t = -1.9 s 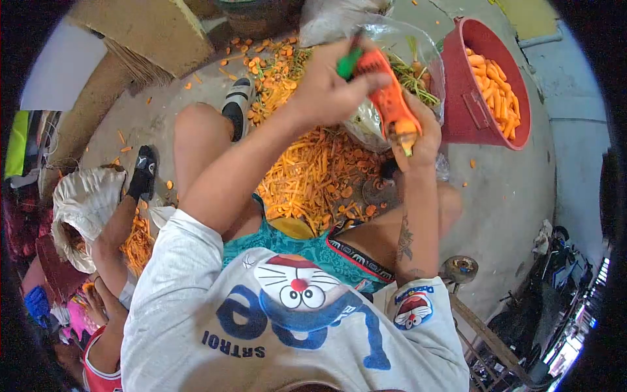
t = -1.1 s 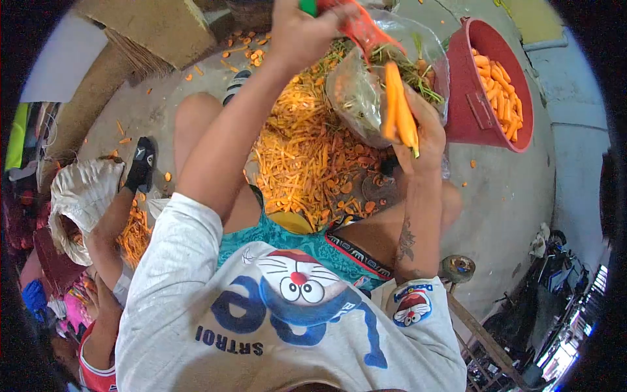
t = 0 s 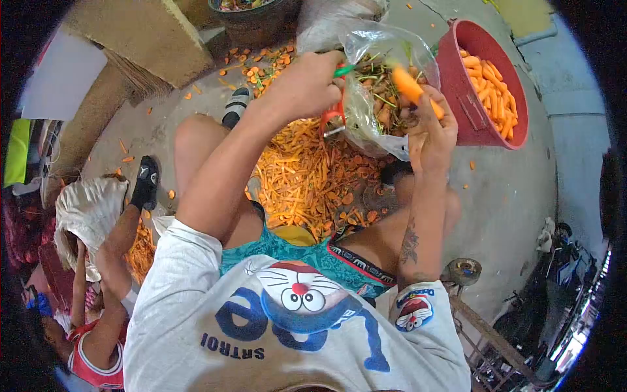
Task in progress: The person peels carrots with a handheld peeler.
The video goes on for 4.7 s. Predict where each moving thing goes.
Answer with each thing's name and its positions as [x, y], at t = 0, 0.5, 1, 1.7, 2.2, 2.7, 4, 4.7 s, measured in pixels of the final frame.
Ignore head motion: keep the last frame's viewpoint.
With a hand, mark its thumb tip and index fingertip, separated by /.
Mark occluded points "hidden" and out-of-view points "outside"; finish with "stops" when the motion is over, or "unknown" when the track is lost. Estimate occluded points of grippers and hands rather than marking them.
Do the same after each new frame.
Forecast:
orange vegetable peeler: [334, 115] [330, 113] [305, 95] [289, 94] [298, 99] [294, 113] [352, 54] [391, 105]
green-handled knife: [347, 70] [346, 66] [315, 48] [298, 46] [317, 46] [327, 75] [323, 21] [370, 56]
slender carrot: [416, 92] [433, 89] hidden hidden hidden hidden hidden hidden
thick carrot: hidden hidden hidden hidden [401, 91] [374, 99] [418, 113] [403, 130]
left hand: [338, 85]/[339, 71] [330, 81]/[327, 73] [305, 63]/[304, 52] [289, 59]/[286, 50] [300, 63]/[302, 48] [311, 96]/[308, 86] [355, 42]/[347, 41] [398, 88]/[394, 81]
right hand: [423, 99]/[421, 88] [445, 97]/[441, 81] [316, 138]/[333, 121] [403, 132]/[410, 129] [409, 84]/[406, 76] [369, 101]/[374, 85] [416, 103]/[417, 94] [415, 104]/[397, 89]

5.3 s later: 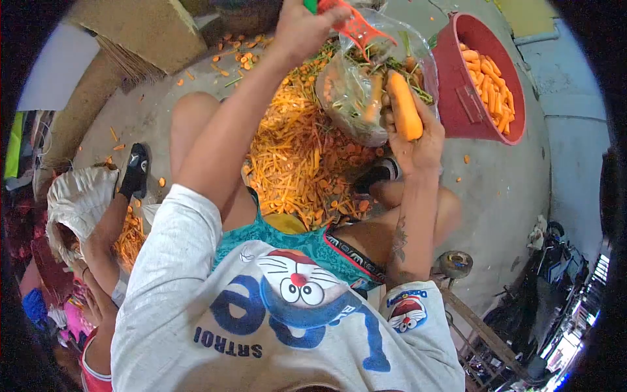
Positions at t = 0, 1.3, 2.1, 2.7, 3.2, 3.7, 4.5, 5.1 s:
orange vegetable peeler: [357, 27] [353, 22] [390, 73] [351, 25] [398, 91] [363, 36] [198, 32] [142, 49]
green-handled knife: [311, 5] [305, 6] [351, 36] [304, 4] [361, 56] [311, 9] [147, 45] [124, 72]
thick carrot: [405, 107] [399, 109] [412, 116] [405, 104] [408, 123] [384, 57] [230, 56] [250, 58]
left hand: [349, 7]/[344, 10] [352, 11]/[345, 14] [394, 51]/[384, 43] [351, 11]/[341, 9] [403, 75]/[394, 63] [365, 27]/[357, 24] [126, 1]/[129, 7] [103, 52]/[109, 44]
right hand: [421, 98]/[398, 84] [413, 100]/[391, 84] [423, 105]/[400, 90] [424, 98]/[397, 85] [422, 96]/[395, 82] [427, 95]/[403, 74] [291, 58]/[287, 64] [254, 64]/[258, 57]

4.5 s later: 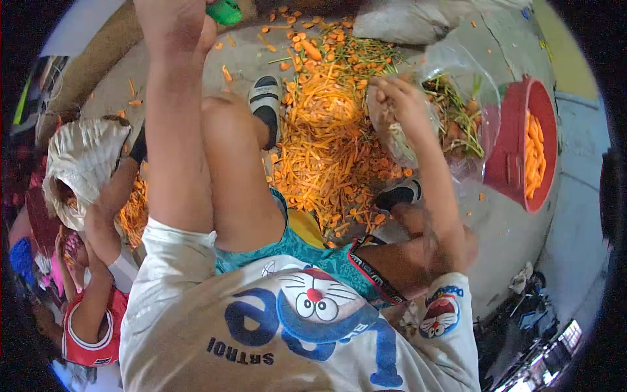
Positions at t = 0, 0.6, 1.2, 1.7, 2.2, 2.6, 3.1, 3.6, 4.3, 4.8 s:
orange vegetable peeler: [289, 10] [193, 5] outside [506, 163] [496, 105] [474, 125] [434, 168] [445, 204] [419, 135] [419, 137]
green-handled knife: [224, 11] [165, 30] [231, 2] [509, 95] [475, 54] [473, 92] [467, 137] [487, 179] [455, 99] [456, 101]
thick carrot: [311, 49] [307, 42] [355, 52] [508, 216] [512, 224] [512, 229] [519, 240] [509, 217] hidden hidden
left hand: outside outside outside [520, 147]/[519, 130] [505, 96]/[498, 81] [478, 108]/[471, 92] [450, 143]/[448, 129] [465, 174]/[474, 158] [440, 106]/[430, 92] [435, 107]/[433, 92]
right hand: [383, 81]/[374, 83] [308, 49]/[314, 42] [368, 47]/[357, 40] [516, 169]/[510, 136] [510, 194]/[504, 168] [509, 199]/[498, 178] [512, 207]/[503, 187] [498, 192]/[485, 184] [463, 138]/[461, 141] [436, 132]/[443, 144]

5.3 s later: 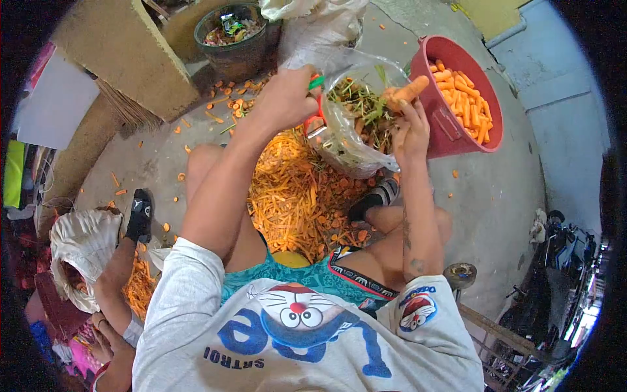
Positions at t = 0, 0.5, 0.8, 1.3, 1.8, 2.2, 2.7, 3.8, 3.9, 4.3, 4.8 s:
orange vegetable peeler: [315, 121] [333, 145] [334, 151] [309, 149] [318, 143] [311, 138] [310, 140] [342, 133] [342, 112] [354, 100] [321, 75]
green-handled knife: [318, 81] [349, 101] [356, 110] [329, 110] [334, 102] [322, 97] [325, 96] [338, 97] [324, 85] [320, 72] [285, 55]
knobby carrot: [406, 93] [389, 107] [379, 113] [388, 123] [384, 121] [390, 112] [377, 123] [414, 113] [415, 121] [384, 131] [378, 132]
left hand: [314, 91]/[309, 82] [336, 113]/[329, 104] [340, 122]/[332, 114] [323, 124]/[315, 120] [329, 115]/[318, 112] [314, 110]/[304, 108] [313, 109]/[304, 108] [344, 117]/[339, 115] [344, 99]/[335, 96] [354, 89]/[344, 89] [321, 61]/[314, 61]
right hand: [406, 100]/[401, 94] [386, 110]/[398, 100] [385, 122]/[390, 112] [390, 132]/[398, 119] [387, 132]/[394, 119] [399, 127]/[402, 113] [386, 135]/[385, 126] [432, 117]/[437, 100] [431, 119]/[420, 106] [394, 120]/[374, 109] [387, 122]/[366, 116]

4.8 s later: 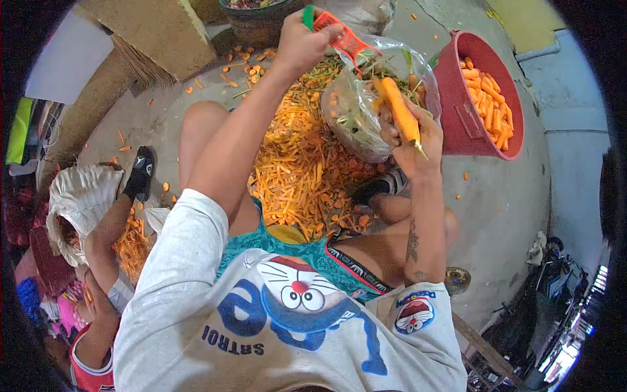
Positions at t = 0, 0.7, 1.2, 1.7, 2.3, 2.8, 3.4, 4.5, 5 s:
orange vegetable peeler: [346, 41] [348, 41] [395, 101] [356, 47] [381, 77] [357, 47] [360, 48] [355, 43] [388, 95]
green-handled knife: [309, 16] [307, 17] [363, 64] [314, 22] [345, 43] [314, 25] [316, 23] [309, 20] [352, 59]
knobby carrot: [400, 110] [401, 111] [405, 125] [404, 113] [405, 126] [402, 111] [401, 115] [400, 110] [404, 128]
left hand: [348, 27]/[339, 27] [356, 35]/[348, 35] [388, 71]/[380, 64] [355, 32]/[347, 29] [378, 61]/[372, 55] [355, 34]/[346, 28] [355, 33]/[346, 29] [349, 27]/[343, 23] [386, 77]/[379, 68]

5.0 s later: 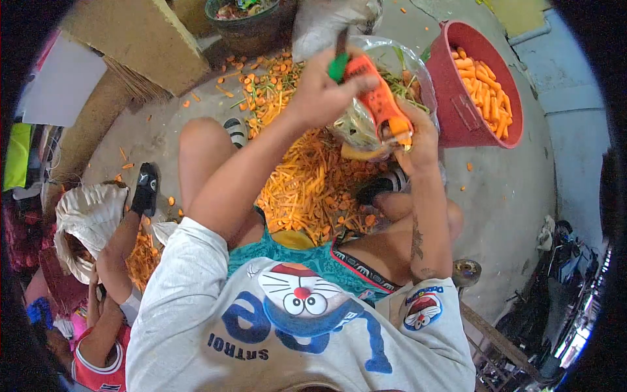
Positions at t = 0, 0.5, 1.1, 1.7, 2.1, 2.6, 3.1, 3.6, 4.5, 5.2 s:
orange vegetable peeler: [378, 96] [348, 130] [355, 106] [320, 130] [338, 54] [285, 62] [288, 58] [311, 53] [358, 46] [352, 43]
green-handled knife: [339, 64] [363, 88] [366, 88] [344, 87] [347, 18] [290, 30] [293, 29] [372, 63] [322, 14] [315, 17]
knobby carrot: [399, 127] [387, 110] [406, 98] [444, 95] hidden hidden hidden hidden hidden hidden
tapered carrot with stem: hidden hidden hidden hidden hidden hidden [374, 96] [399, 85] [405, 113] [394, 119]
left hand: [375, 78]/[367, 70] [349, 100]/[348, 88] [347, 98]/[351, 77] [333, 101]/[323, 93] [332, 37]/[346, 19] [281, 46]/[288, 31] [278, 48]/[291, 30] [350, 75]/[355, 55] [354, 28]/[352, 33] [354, 29]/[348, 24]
right hand: [405, 98]/[386, 98] [380, 103]/[379, 106] [421, 91]/[412, 84] [457, 93]/[446, 86] [404, 88]/[400, 92] [350, 117]/[357, 112] [364, 97]/[376, 100] [410, 86]/[406, 76] [419, 108]/[403, 96] [411, 114]/[388, 99]

